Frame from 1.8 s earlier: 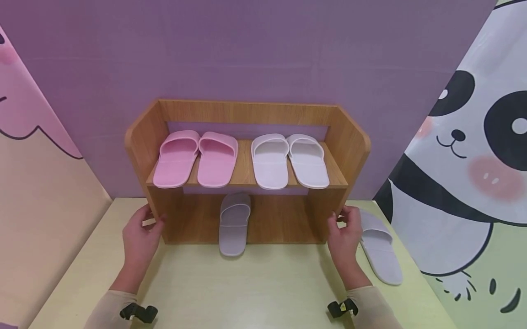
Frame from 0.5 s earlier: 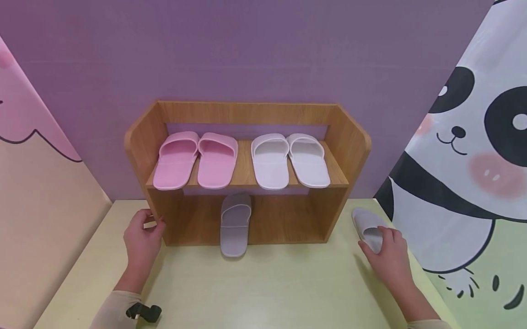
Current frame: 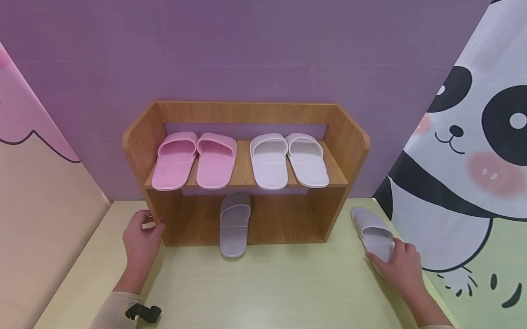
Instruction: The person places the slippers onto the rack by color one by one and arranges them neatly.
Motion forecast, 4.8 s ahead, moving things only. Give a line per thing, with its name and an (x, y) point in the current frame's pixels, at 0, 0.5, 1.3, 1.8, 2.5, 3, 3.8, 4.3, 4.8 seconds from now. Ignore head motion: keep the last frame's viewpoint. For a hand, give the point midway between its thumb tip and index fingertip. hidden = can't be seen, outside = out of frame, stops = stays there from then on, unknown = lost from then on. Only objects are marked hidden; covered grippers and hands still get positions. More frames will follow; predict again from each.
light gray slipper: (377, 242) (377, 242) (376, 240) (376, 237) (376, 223) (376, 212) (381, 204) stops
right hand: (387, 244) (386, 248) (386, 249) (386, 243) (385, 235) (384, 228) (386, 225) (385, 226) (383, 230)

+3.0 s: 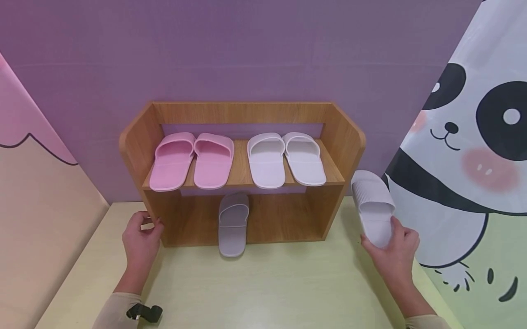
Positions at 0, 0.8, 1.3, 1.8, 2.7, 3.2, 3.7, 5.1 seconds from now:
light gray slipper: (374, 209) (378, 202) (376, 202) (377, 205) (336, 211) (316, 218) (300, 224) (273, 227)
right hand: (382, 226) (384, 222) (383, 224) (380, 227) (349, 230) (335, 236) (324, 240) (297, 238)

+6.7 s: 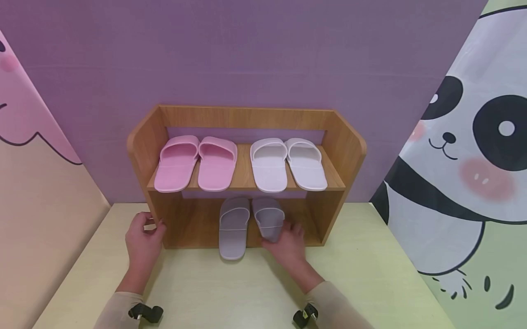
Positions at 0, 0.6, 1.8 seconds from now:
right hand: (283, 230) (276, 233) (276, 239)

